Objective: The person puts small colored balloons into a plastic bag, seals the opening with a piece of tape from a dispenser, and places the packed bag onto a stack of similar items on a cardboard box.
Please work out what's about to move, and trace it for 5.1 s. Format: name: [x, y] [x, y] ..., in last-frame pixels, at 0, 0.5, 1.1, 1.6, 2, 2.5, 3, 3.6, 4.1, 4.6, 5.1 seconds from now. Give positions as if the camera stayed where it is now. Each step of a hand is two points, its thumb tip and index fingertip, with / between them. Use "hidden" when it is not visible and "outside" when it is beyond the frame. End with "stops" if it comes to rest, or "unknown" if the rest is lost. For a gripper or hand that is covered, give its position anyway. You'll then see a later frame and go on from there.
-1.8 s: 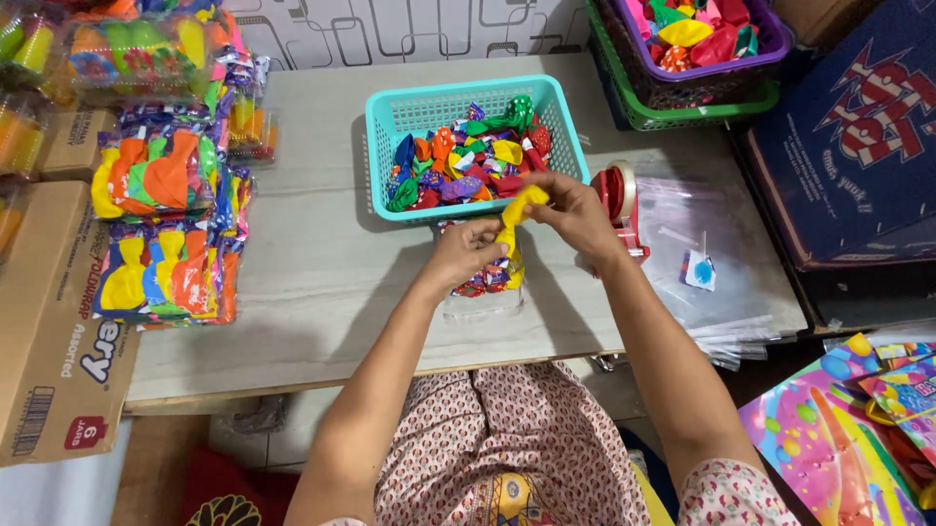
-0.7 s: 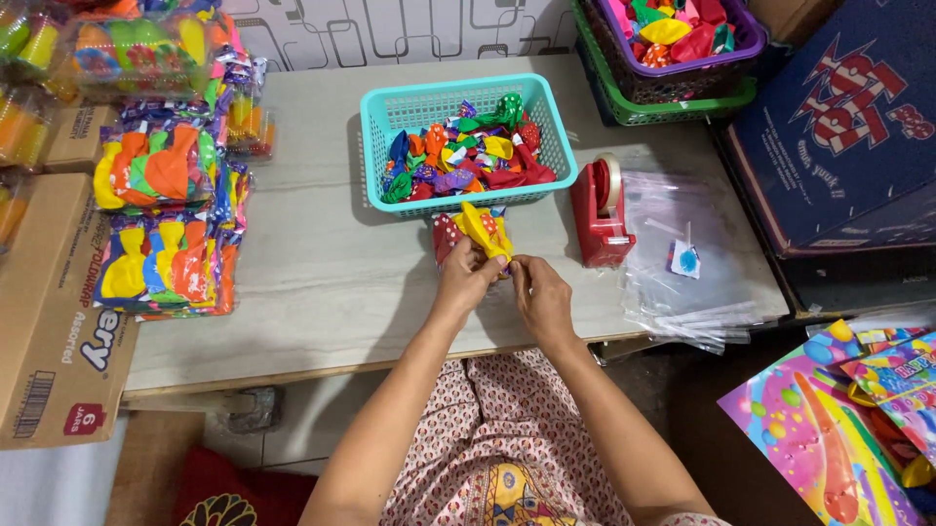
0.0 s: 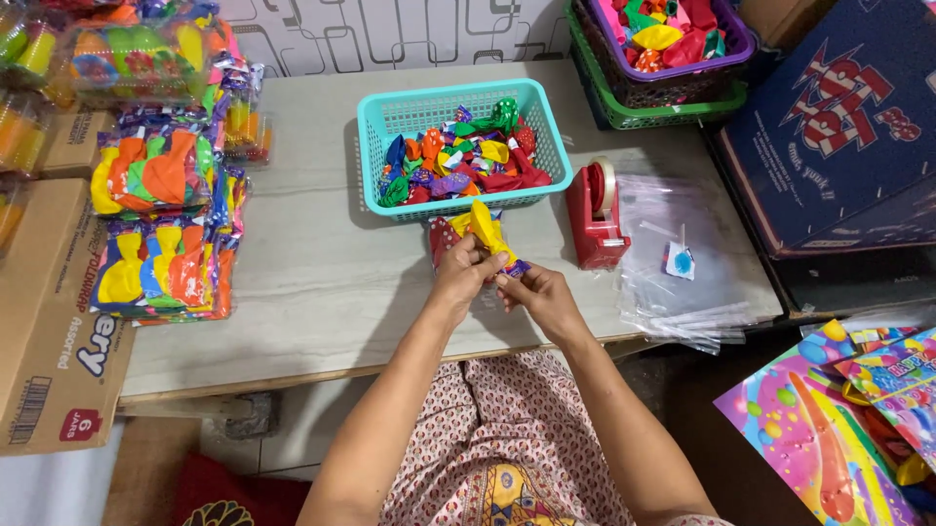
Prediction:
yellow balloon: [488, 234] [534, 229] [499, 299] [504, 281] [498, 283] [502, 266] [500, 253] [501, 254] [501, 249] [496, 233] [494, 231]
left hand: [512, 252]/[503, 240] [473, 252]/[473, 212] [489, 262]/[489, 258] [485, 255]/[491, 245] [487, 258]/[491, 249] [494, 259]/[494, 261] [492, 264]/[493, 265] [479, 268]/[493, 240] [492, 252]/[501, 240] [495, 258]/[505, 253] [501, 260]/[507, 256]
right hand: [498, 278]/[501, 285] [554, 270]/[552, 262] [535, 329]/[534, 325] [526, 315]/[528, 317] [525, 318]/[527, 319] [509, 295]/[513, 298] [508, 282]/[513, 284] [507, 290]/[512, 290] [507, 278]/[514, 280] [505, 264]/[510, 267] [510, 261]/[518, 261]

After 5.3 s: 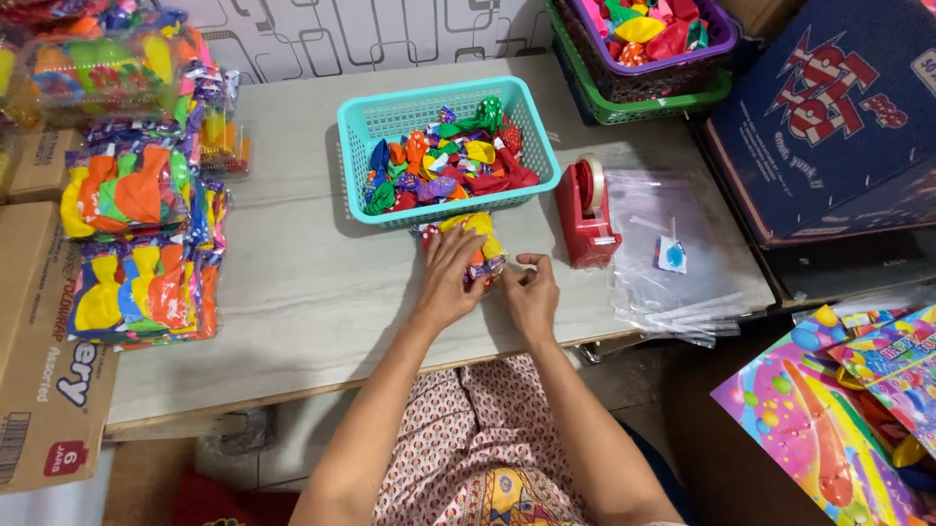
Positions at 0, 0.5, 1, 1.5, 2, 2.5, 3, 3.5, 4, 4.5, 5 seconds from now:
yellow balloon: [487, 237] [481, 236] [481, 236] [481, 236] [481, 236] [481, 236] [476, 231] stops
left hand: [488, 277]/[488, 240] [478, 280]/[474, 239] [473, 268]/[470, 246] [446, 297]/[440, 254] [451, 294]/[448, 262] [439, 288]/[450, 269] [447, 293]/[449, 263] [442, 282]/[446, 255] stops
right hand: [503, 269]/[519, 262] [492, 272]/[505, 238] [498, 278]/[502, 247] [502, 288]/[498, 260] [479, 283]/[482, 240] [476, 275]/[480, 246] [470, 273]/[479, 246] [477, 268]/[484, 245] [464, 279]/[466, 250] [456, 265]/[458, 252] [459, 264]/[461, 249]

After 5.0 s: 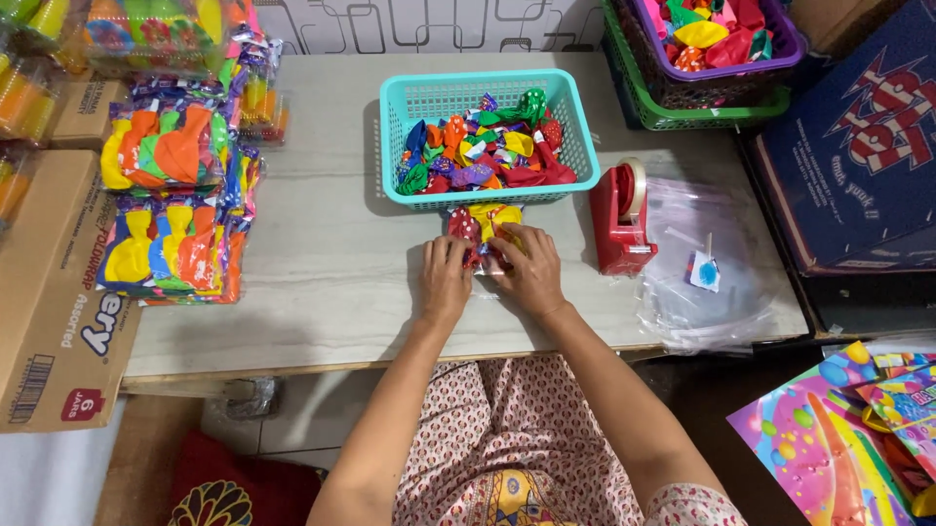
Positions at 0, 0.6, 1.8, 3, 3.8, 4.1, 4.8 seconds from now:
left hand: [465, 268]/[469, 248] [454, 278]/[461, 265] [464, 268]/[476, 255] [486, 275]/[488, 255] [454, 302]/[460, 305] stops
right hand: [488, 255]/[492, 241] [471, 272]/[482, 249] [503, 266]/[505, 241] [513, 269]/[516, 245] [534, 296]/[530, 295] [535, 294]/[532, 291] [476, 256]/[476, 230]

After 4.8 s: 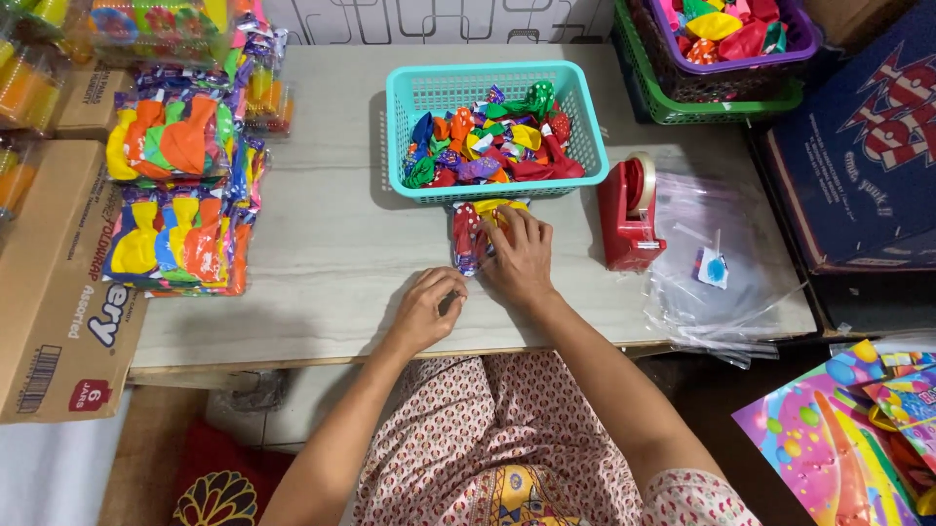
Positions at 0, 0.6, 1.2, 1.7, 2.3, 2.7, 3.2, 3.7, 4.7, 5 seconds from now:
yellow balloon: [515, 209] [515, 209] [515, 209] [515, 209] [515, 209] [515, 209] [519, 226] [517, 232] [505, 227] [505, 225]
left hand: [460, 298]/[463, 298] [468, 291]/[470, 294] [462, 291]/[464, 294] [463, 291]/[464, 295] [469, 289]/[482, 272] [468, 287]/[470, 287] [467, 274]/[470, 274] [460, 259]/[464, 260] [448, 249]/[454, 237] [450, 246]/[454, 239]
right hand: [483, 252]/[483, 225] [485, 246]/[482, 231] [481, 270]/[480, 236] [482, 250]/[480, 233] [534, 280]/[527, 262] [539, 295]/[523, 284] [536, 267]/[532, 268] [537, 255]/[538, 269] [516, 246]/[526, 255] [514, 241]/[525, 251]

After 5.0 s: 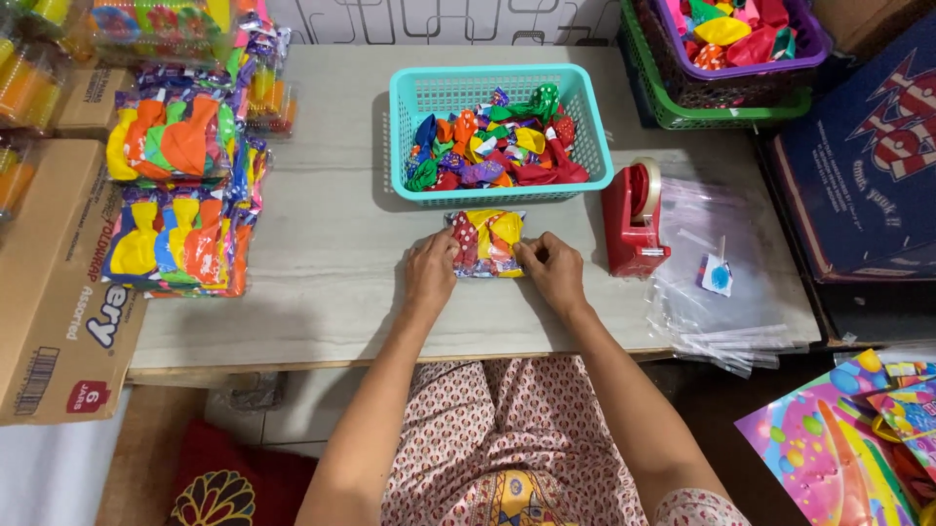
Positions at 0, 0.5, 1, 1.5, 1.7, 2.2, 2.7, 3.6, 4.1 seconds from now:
left hand: [452, 249]/[456, 242] [451, 249]/[453, 248] [453, 242]/[457, 234] [486, 272]/[492, 244] [495, 276]/[502, 244] [509, 288]/[513, 252] [511, 287]/[514, 251] [513, 287]/[519, 252] [519, 289]/[522, 251]
right hand: [516, 246]/[527, 256] [493, 289]/[493, 282] [482, 275]/[479, 263] [507, 269]/[491, 255] [514, 265]/[501, 252] [568, 255]/[569, 246] [537, 260]/[545, 242] [527, 241]/[531, 235] [523, 239]/[529, 238]

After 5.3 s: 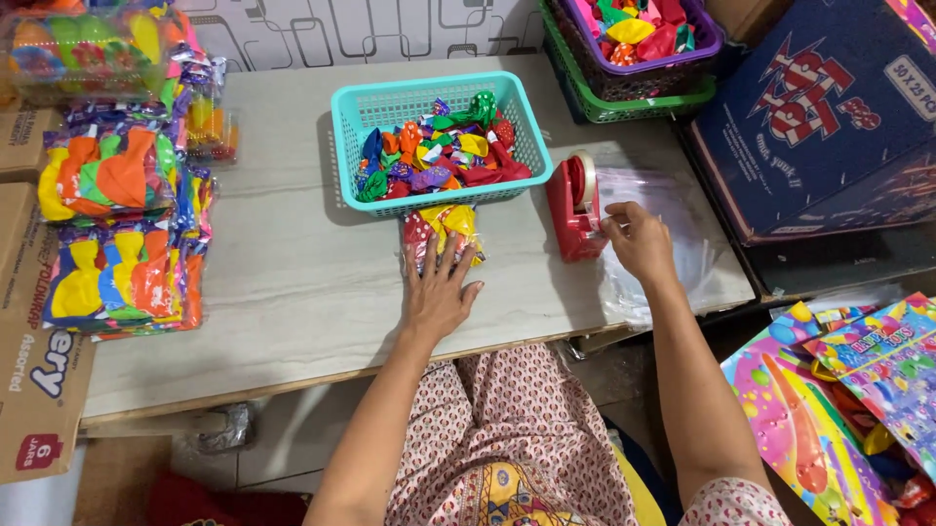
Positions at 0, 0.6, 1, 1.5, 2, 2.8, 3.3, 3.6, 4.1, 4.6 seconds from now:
piece of clear tape: hidden [597, 220] [597, 223] [604, 236] [603, 236] [481, 232] [475, 232] [473, 234] hidden hidden
right hand: [607, 224]/[608, 212] [596, 222]/[601, 205] [606, 222]/[611, 208] [604, 241]/[622, 219] [604, 243]/[621, 230] [486, 230]/[490, 218] [477, 234]/[482, 216] [473, 238]/[482, 216] [491, 248]/[478, 220] [502, 246]/[503, 217]

